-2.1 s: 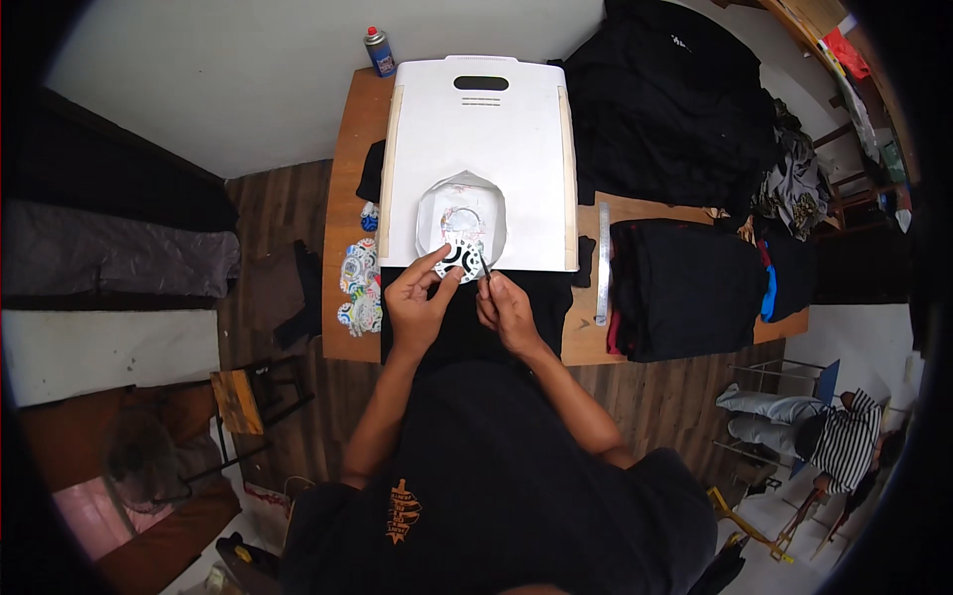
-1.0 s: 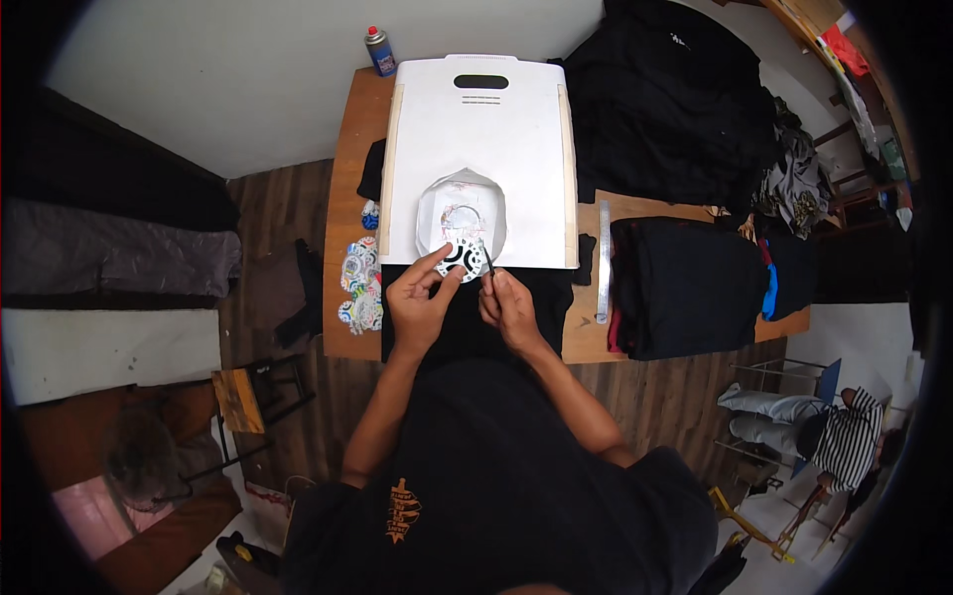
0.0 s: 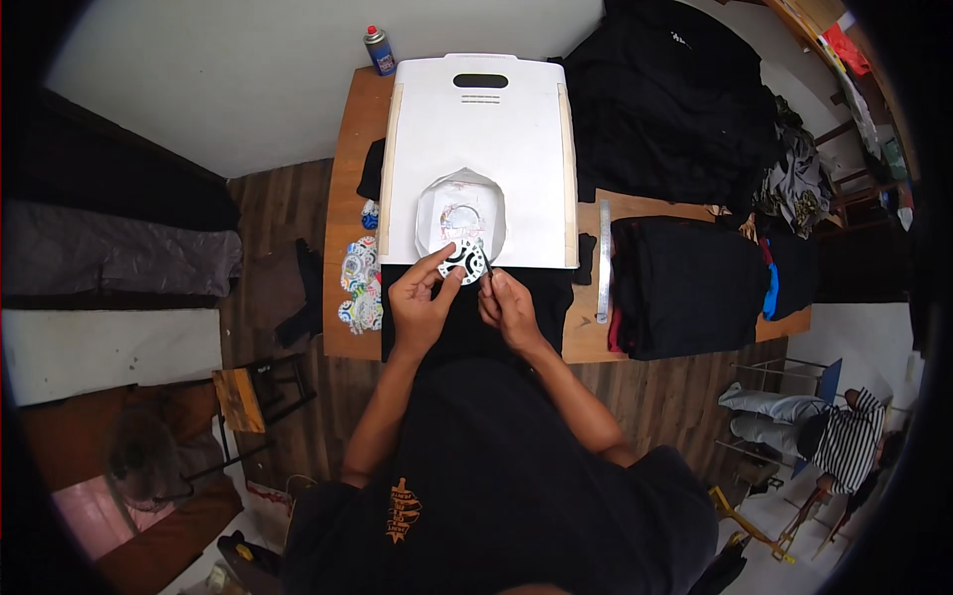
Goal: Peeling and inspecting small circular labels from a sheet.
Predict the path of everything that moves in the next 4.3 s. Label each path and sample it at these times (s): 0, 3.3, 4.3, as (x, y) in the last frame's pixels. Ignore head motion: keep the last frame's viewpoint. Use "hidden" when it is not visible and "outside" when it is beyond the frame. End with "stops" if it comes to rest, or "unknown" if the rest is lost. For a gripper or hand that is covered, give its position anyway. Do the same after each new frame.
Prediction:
round black-and-white patterned label: (462, 263) hidden (486, 281)
small black thread snips: hidden (463, 283) (511, 288)

